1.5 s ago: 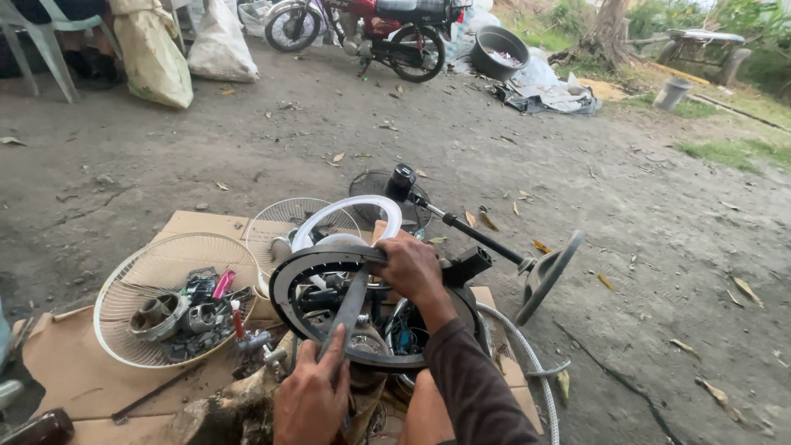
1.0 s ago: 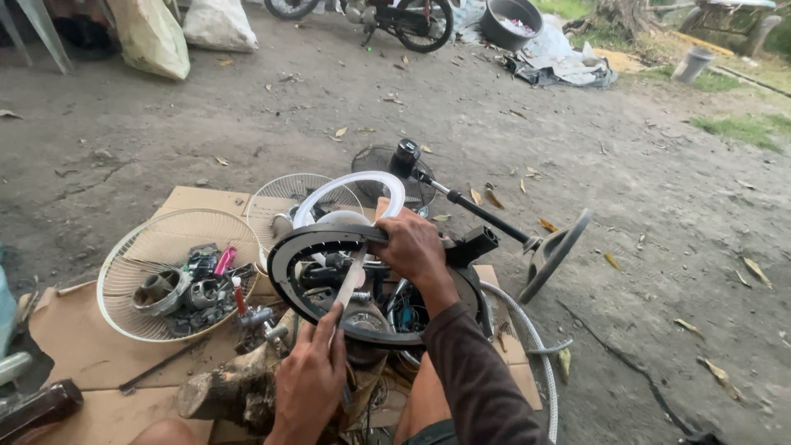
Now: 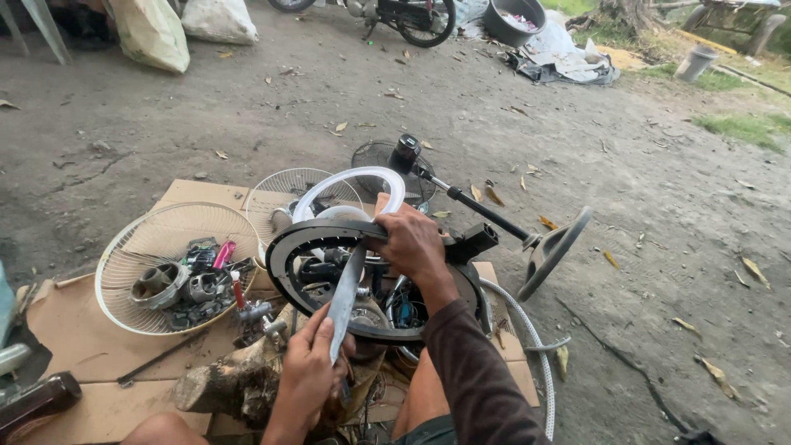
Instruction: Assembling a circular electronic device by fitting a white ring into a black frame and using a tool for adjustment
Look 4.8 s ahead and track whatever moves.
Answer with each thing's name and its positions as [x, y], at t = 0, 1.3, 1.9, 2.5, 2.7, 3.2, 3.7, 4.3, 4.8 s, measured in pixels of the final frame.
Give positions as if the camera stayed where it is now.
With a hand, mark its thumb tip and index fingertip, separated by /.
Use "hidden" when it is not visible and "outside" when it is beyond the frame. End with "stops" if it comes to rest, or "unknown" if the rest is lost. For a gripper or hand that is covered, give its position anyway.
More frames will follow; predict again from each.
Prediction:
long steel knife: [344, 297] [336, 293] [333, 287] [339, 290] [337, 290] [337, 296] [330, 287] [327, 284] [320, 290]
left hand: [330, 324]/[336, 299] [323, 318]/[325, 295] [332, 325]/[326, 304] [327, 322]/[326, 305] [322, 320]/[319, 303] [340, 340]/[317, 304] [321, 330]/[314, 293] [315, 321]/[310, 295] [311, 322]/[299, 307]

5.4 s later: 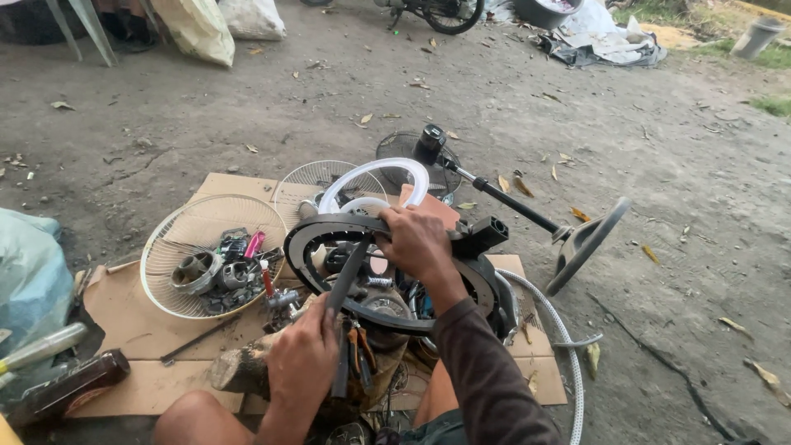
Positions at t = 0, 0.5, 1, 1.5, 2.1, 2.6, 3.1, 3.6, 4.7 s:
left hand: [328, 315]/[321, 296] [337, 326]/[323, 298] [334, 316]/[324, 296] [327, 311]/[330, 312] [342, 321]/[325, 297] [336, 318]/[317, 287] [330, 313]/[331, 301] [327, 311]/[325, 305] [324, 315]/[326, 312]

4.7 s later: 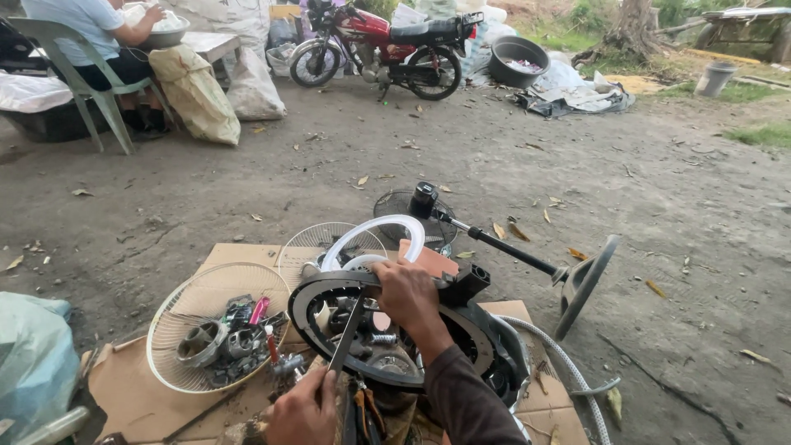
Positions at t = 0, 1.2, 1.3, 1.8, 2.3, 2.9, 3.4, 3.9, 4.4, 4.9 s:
left hand: [324, 375]/[326, 372] [322, 369]/[326, 354] [328, 376]/[323, 369] [327, 379]/[323, 356] [318, 379]/[318, 366] [333, 399]/[309, 377] [328, 386]/[326, 385] [339, 391]/[316, 363] [316, 372]/[312, 366] [335, 384]/[312, 357]
right hand: [385, 278]/[378, 270] [372, 286]/[382, 276] [378, 283]/[381, 276] stops

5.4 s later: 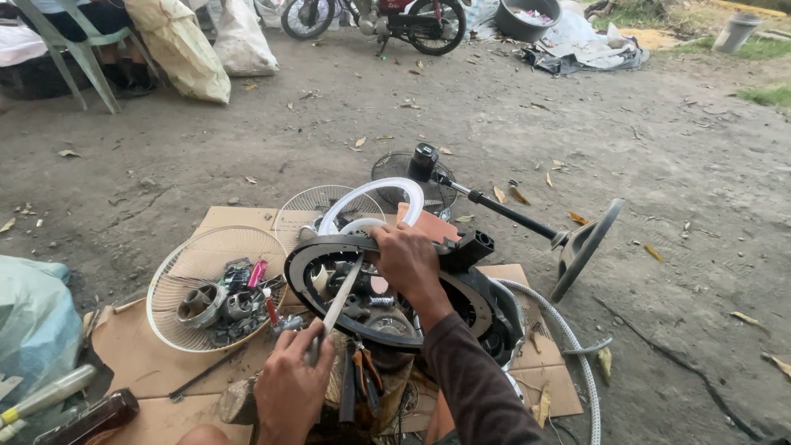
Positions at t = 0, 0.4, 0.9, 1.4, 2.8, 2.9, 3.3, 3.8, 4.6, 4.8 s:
long steel knife: [334, 307] [338, 311] [340, 302] [339, 306] [311, 312] [290, 290] [336, 224] [356, 216] [355, 229] [350, 227]
left hand: [326, 341]/[316, 328] [323, 335]/[316, 306] [335, 337]/[328, 327] [331, 333]/[332, 324] [305, 346]/[317, 352] [290, 324]/[300, 329] [321, 258]/[324, 247] [338, 237]/[342, 235] [339, 252]/[344, 243] [335, 252]/[338, 244]
right hand: [376, 241]/[377, 236] [372, 246]/[377, 235] [370, 245]/[362, 225] [382, 242]/[363, 241] [389, 253]/[375, 249] [393, 253]/[380, 246] [388, 254]/[384, 254] [381, 253]/[378, 249] [397, 216]/[391, 215] [372, 264]/[367, 239]

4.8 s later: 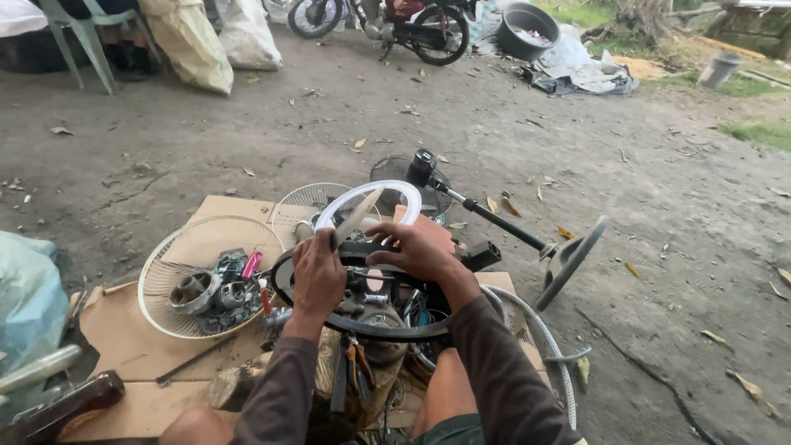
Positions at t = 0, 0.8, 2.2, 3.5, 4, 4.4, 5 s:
long steel knife: [349, 224] [366, 225] [357, 223] [352, 290] [355, 308] stops
left hand: [333, 248]/[336, 240] [350, 247]/[351, 238] [338, 244]/[343, 241] [346, 335]/[325, 291] [351, 349]/[340, 313] [348, 347]/[336, 313] [344, 345]/[339, 309]
right hand: [370, 261]/[366, 237] [388, 272]/[382, 244] [370, 263]/[382, 251] [394, 256]/[402, 240] [384, 258]/[389, 245] stops

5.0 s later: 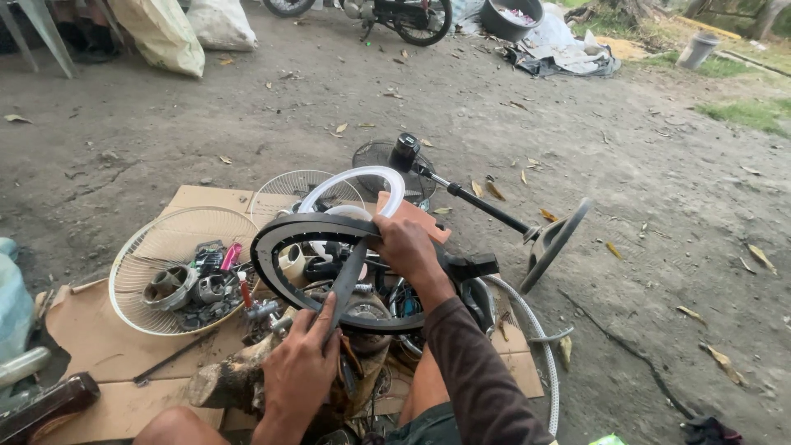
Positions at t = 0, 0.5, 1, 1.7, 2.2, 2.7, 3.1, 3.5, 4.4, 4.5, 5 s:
long steel knife: [342, 289] [342, 285] [339, 285] [330, 293] [320, 301] [329, 298] [332, 298] [328, 288] [332, 292] [334, 295] [332, 300]
left hand: [333, 330]/[327, 294] [333, 324]/[328, 290] [332, 320]/[331, 295] [317, 312]/[326, 289] [311, 334]/[306, 316] [313, 332]/[320, 317] [342, 350]/[310, 315] [320, 335]/[316, 314] [313, 325]/[308, 309] [315, 328]/[311, 308] [340, 346]/[317, 309]
right hand: [372, 244]/[380, 230] [375, 243]/[379, 231] [369, 240]/[374, 233] [354, 253]/[338, 235] [353, 254]/[341, 245] [364, 244]/[361, 229] [369, 238]/[371, 218] [369, 240]/[365, 215] [366, 236]/[369, 220] [368, 236]/[369, 219] [367, 240]/[363, 215]

